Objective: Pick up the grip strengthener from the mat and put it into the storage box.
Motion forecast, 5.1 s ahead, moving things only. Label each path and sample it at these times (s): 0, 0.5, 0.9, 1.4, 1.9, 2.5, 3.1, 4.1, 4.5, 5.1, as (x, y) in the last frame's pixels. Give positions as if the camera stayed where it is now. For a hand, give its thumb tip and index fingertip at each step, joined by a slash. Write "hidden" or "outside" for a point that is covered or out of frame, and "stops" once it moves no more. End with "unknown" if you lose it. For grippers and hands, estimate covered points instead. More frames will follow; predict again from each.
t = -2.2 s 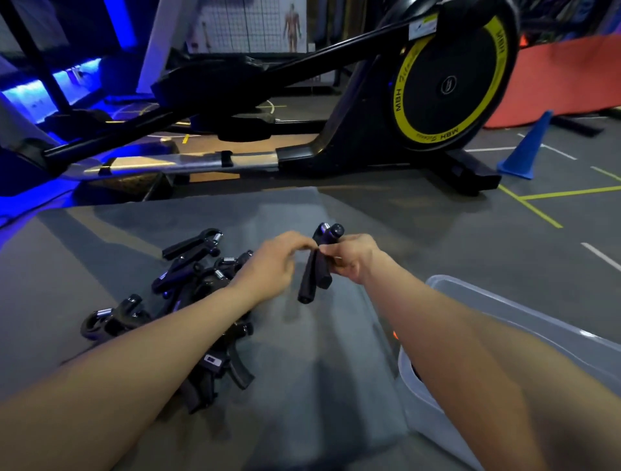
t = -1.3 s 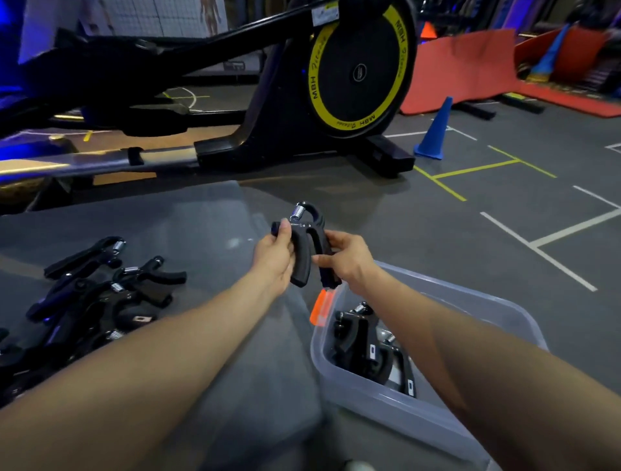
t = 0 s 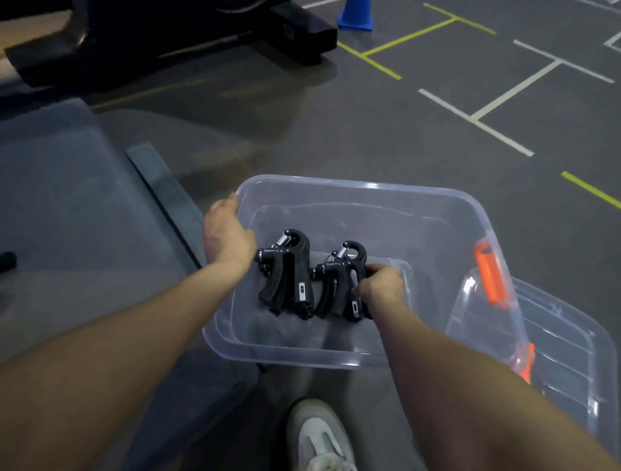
black grip strengthener: (344, 275) (336, 276) (334, 278) (340, 295) stops
black grip strengthener: outside outside outside outside outside outside outside (314, 164) (332, 170) (338, 255)
left hand: (230, 221)/(227, 189) (224, 224)/(222, 189) (228, 217)/(233, 189) (134, 223)/(121, 200) outside outside outside (307, 203)/(268, 157) (318, 206)/(294, 147) (274, 224)/(257, 180)
right hand: (353, 287)/(350, 272) (344, 291)/(351, 268) (336, 276)/(343, 259) (182, 210)/(202, 185) outside outside (48, 248)/(74, 210) (330, 176)/(316, 166) (335, 213)/(339, 184) (356, 279)/(356, 265)

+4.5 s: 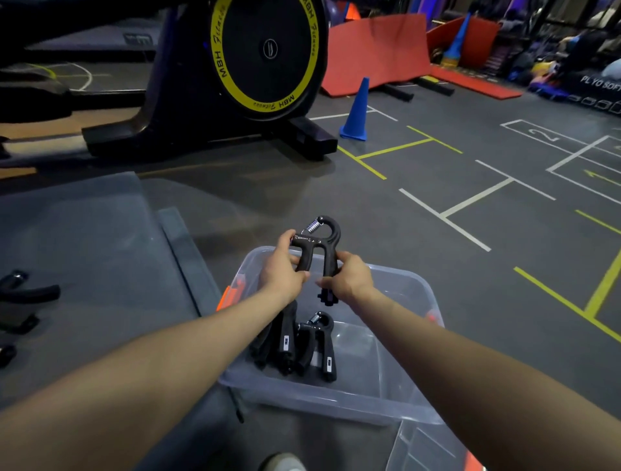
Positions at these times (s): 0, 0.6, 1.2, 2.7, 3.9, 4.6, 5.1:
black grip strengthener: (318, 251) (319, 315) (329, 327) (313, 327) stops
black grip strengthener: hidden hidden hidden hidden (8, 319) (160, 229) (305, 255)
left hand: (306, 274)/(294, 232) (272, 285)/(263, 250) (261, 282)/(247, 252) outside outside (111, 267)/(124, 261) (261, 274)/(260, 263)
right hand: (318, 281)/(323, 260) (332, 337)/(333, 326) (337, 354)/(339, 342) (54, 314)/(78, 295) (50, 316)/(73, 299) (160, 265)/(178, 243) (312, 292)/(311, 275)

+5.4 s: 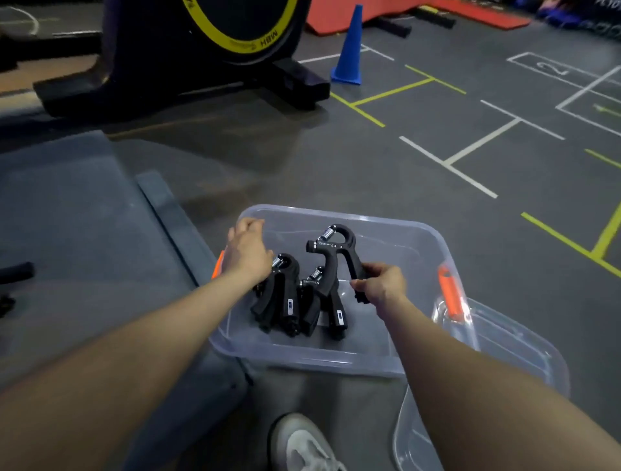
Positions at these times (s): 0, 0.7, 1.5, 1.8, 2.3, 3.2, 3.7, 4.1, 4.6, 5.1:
black grip strengthener: (337, 256) (325, 287) (324, 289) (322, 280) (322, 280) (322, 280) (322, 280) (322, 280) hidden hidden
black grip strengthener: hidden hidden hidden hidden hidden outside (111, 240) (286, 236) (325, 276) (324, 283)
left hand: (269, 247)/(259, 218) (238, 250)/(239, 211) (249, 248)/(239, 216) (179, 248)/(164, 220) outside outside (44, 284)/(32, 256) (237, 266)/(226, 236) (253, 262)/(236, 234) (253, 264)/(236, 233)
right hand: (348, 287)/(352, 271) (340, 306)/(335, 296) (329, 287)/(337, 272) (252, 248)/(266, 231) outside/(23, 289) outside (130, 275)/(130, 258) (302, 270)/(312, 260) (334, 299)/(346, 290) (333, 302)/(340, 299)

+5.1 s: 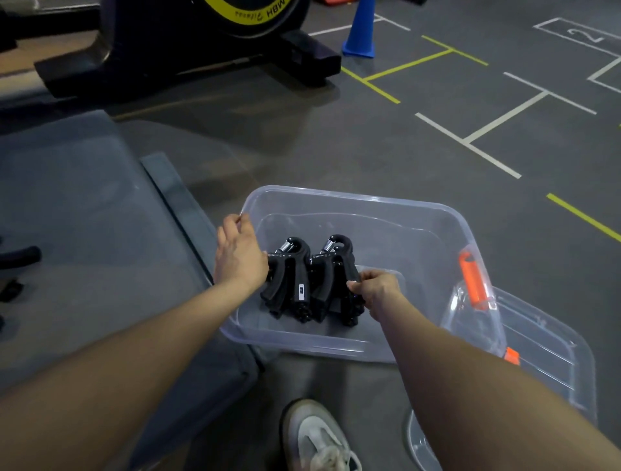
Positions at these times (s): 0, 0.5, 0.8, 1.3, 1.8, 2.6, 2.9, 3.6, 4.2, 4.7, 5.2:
black grip strengthener: outside outside outside outside outside outside (150, 161) (363, 217) (392, 249) (388, 271) (379, 280)
left hand: (262, 248)/(245, 216) (177, 244)/(160, 215) outside outside outside outside (157, 145)/(140, 157) (337, 243)/(334, 237) (367, 264)/(366, 254) (361, 250)/(353, 213) (358, 228)/(362, 190)
right hand: (346, 288)/(353, 285) (252, 246)/(262, 225) (81, 271)/(90, 248) outside outside (50, 186)/(49, 212) (191, 149)/(197, 166) (376, 229)/(377, 200) (395, 266)/(401, 243) (399, 280)/(398, 267) (384, 291)/(388, 278)

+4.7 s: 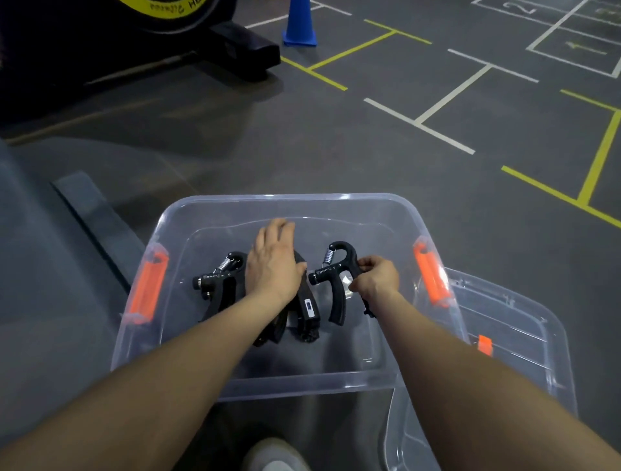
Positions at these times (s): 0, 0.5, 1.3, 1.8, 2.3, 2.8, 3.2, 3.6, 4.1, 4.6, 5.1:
black grip strengthener: (342, 275) (335, 285) (339, 302) stops
black grip strengthener: hidden hidden hidden hidden outside outside outside hidden outside (292, 211) (339, 279)
left hand: (305, 257)/(291, 216) (300, 232)/(297, 189) (274, 230)/(271, 184) outside outside outside outside unknown
right hand: (356, 282)/(355, 267) (344, 295)/(346, 280) (330, 253)/(339, 234) outside outside outside outside outside outside (287, 231)/(307, 219) (355, 286)/(355, 274)

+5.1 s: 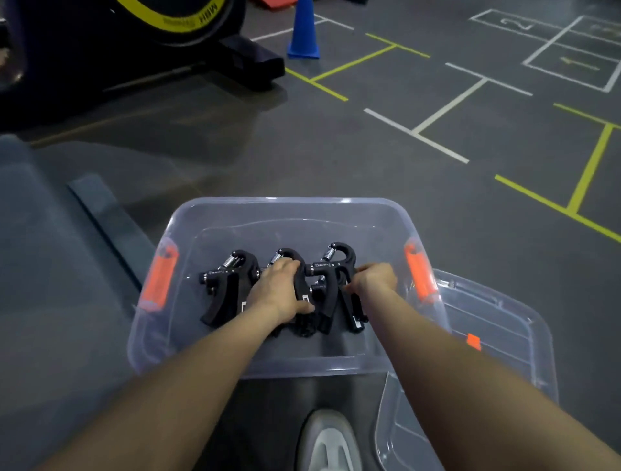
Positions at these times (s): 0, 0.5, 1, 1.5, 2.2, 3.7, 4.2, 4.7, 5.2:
black grip strengthener: (336, 276) (334, 283) (330, 294) stops
black grip strengthener: hidden hidden hidden hidden outside hidden outside outside (2, 219)
left hand: (314, 304)/(297, 256) (307, 311)/(294, 262) (292, 285)/(282, 252) outside outside outside outside outside (79, 207)/(95, 201)
right hand: (350, 283)/(351, 273) (350, 285)/(347, 277) (316, 267)/(325, 255) outside outside outside outside outside (162, 249)/(147, 221)

